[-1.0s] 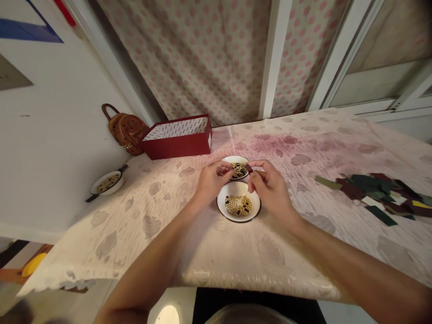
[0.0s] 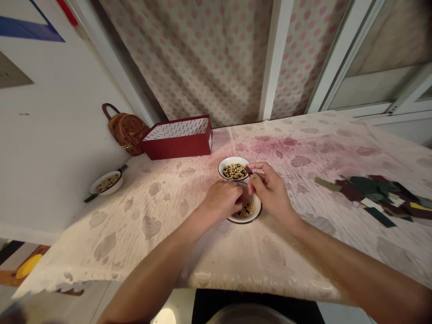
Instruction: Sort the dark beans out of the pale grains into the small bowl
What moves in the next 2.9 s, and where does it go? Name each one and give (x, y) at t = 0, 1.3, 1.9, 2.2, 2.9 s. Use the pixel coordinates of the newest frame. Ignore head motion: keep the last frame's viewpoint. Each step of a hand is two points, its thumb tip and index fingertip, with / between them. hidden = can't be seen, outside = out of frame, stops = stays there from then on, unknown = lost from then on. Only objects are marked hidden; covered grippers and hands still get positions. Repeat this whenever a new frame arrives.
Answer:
left hand: (240, 201)/(243, 203) (236, 171)/(234, 172) (243, 203)/(245, 204) (242, 202)/(244, 203) (238, 174)/(236, 176)

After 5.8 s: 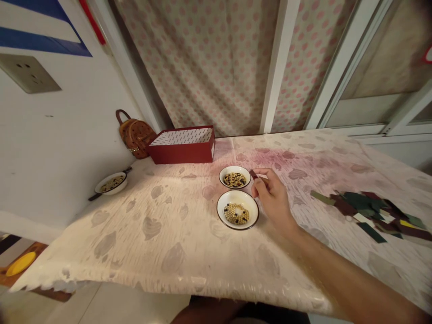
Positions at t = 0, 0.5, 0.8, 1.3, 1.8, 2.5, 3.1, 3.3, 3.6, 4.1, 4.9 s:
small dark brown strip: (253, 175) (253, 176) (253, 175) (249, 176) (250, 177) (248, 178) (247, 180) (246, 180) (246, 180) (245, 181) (242, 184)
right hand: (255, 180)/(252, 175) (255, 180)/(251, 175) (255, 180)/(251, 176) (252, 182)/(248, 177) (253, 182)/(249, 177) (251, 185)/(247, 180) (250, 186)/(246, 181) (251, 186)/(246, 181) (251, 186)/(246, 181) (249, 186)/(245, 182) (245, 189)/(241, 185)

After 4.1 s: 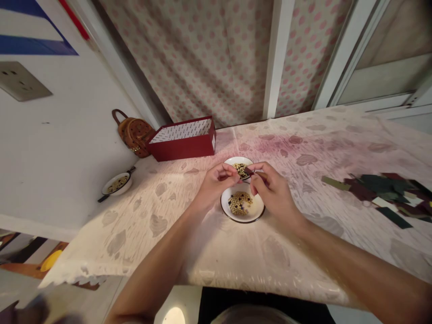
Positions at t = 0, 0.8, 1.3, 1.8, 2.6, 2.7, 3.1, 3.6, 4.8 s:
left hand: (241, 179)/(236, 175) (239, 171)/(233, 167) (240, 191)/(241, 191) (242, 200)/(246, 205) (237, 175)/(231, 174) (238, 175)/(232, 173) (240, 177)/(235, 173) (240, 176)/(235, 171) (236, 199)/(243, 201)
right hand: (253, 176)/(248, 173) (249, 179)/(244, 176) (254, 175)/(249, 171) (252, 176)/(248, 172) (249, 179)/(244, 176) (247, 180)/(243, 176) (247, 181)/(241, 177) (246, 180)/(239, 174) (252, 177)/(246, 170)

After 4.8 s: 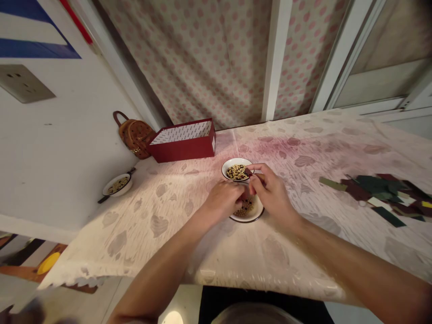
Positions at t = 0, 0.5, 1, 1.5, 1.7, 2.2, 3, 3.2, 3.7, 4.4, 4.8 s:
left hand: (236, 199)/(243, 202) (240, 177)/(235, 174) (239, 174)/(233, 172) (240, 188)/(244, 187) (243, 201)/(248, 202) (241, 194)/(244, 190) (243, 178)/(235, 175) (240, 173)/(233, 172) (236, 193)/(241, 194) (238, 199)/(241, 201) (238, 200)/(242, 201)

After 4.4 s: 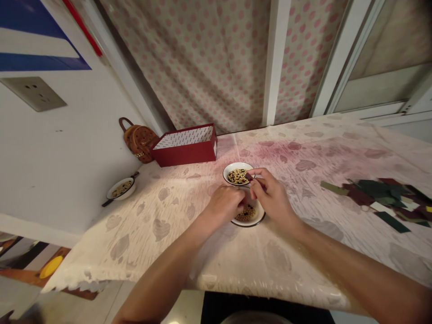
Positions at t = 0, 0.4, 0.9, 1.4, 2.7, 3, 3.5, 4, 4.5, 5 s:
left hand: (240, 203)/(243, 205) (240, 204)/(243, 205) (241, 204)/(245, 206) (240, 181)/(235, 176) (239, 202)/(242, 206) (239, 204)/(244, 205) (241, 194)/(242, 192) (243, 183)/(240, 182) (240, 180)/(239, 180) (237, 185)/(239, 185)

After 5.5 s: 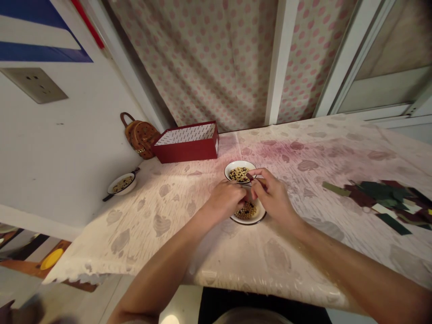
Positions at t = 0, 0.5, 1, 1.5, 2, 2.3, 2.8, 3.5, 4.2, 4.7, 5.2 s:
left hand: (242, 201)/(244, 204) (245, 193)/(246, 191) (244, 178)/(238, 176) (245, 179)/(239, 176) (238, 177)/(239, 174) (234, 179)/(238, 177) (245, 204)/(245, 206) (245, 192)/(244, 186) (243, 181)/(238, 175) (235, 177)/(236, 173) (240, 198)/(245, 202)

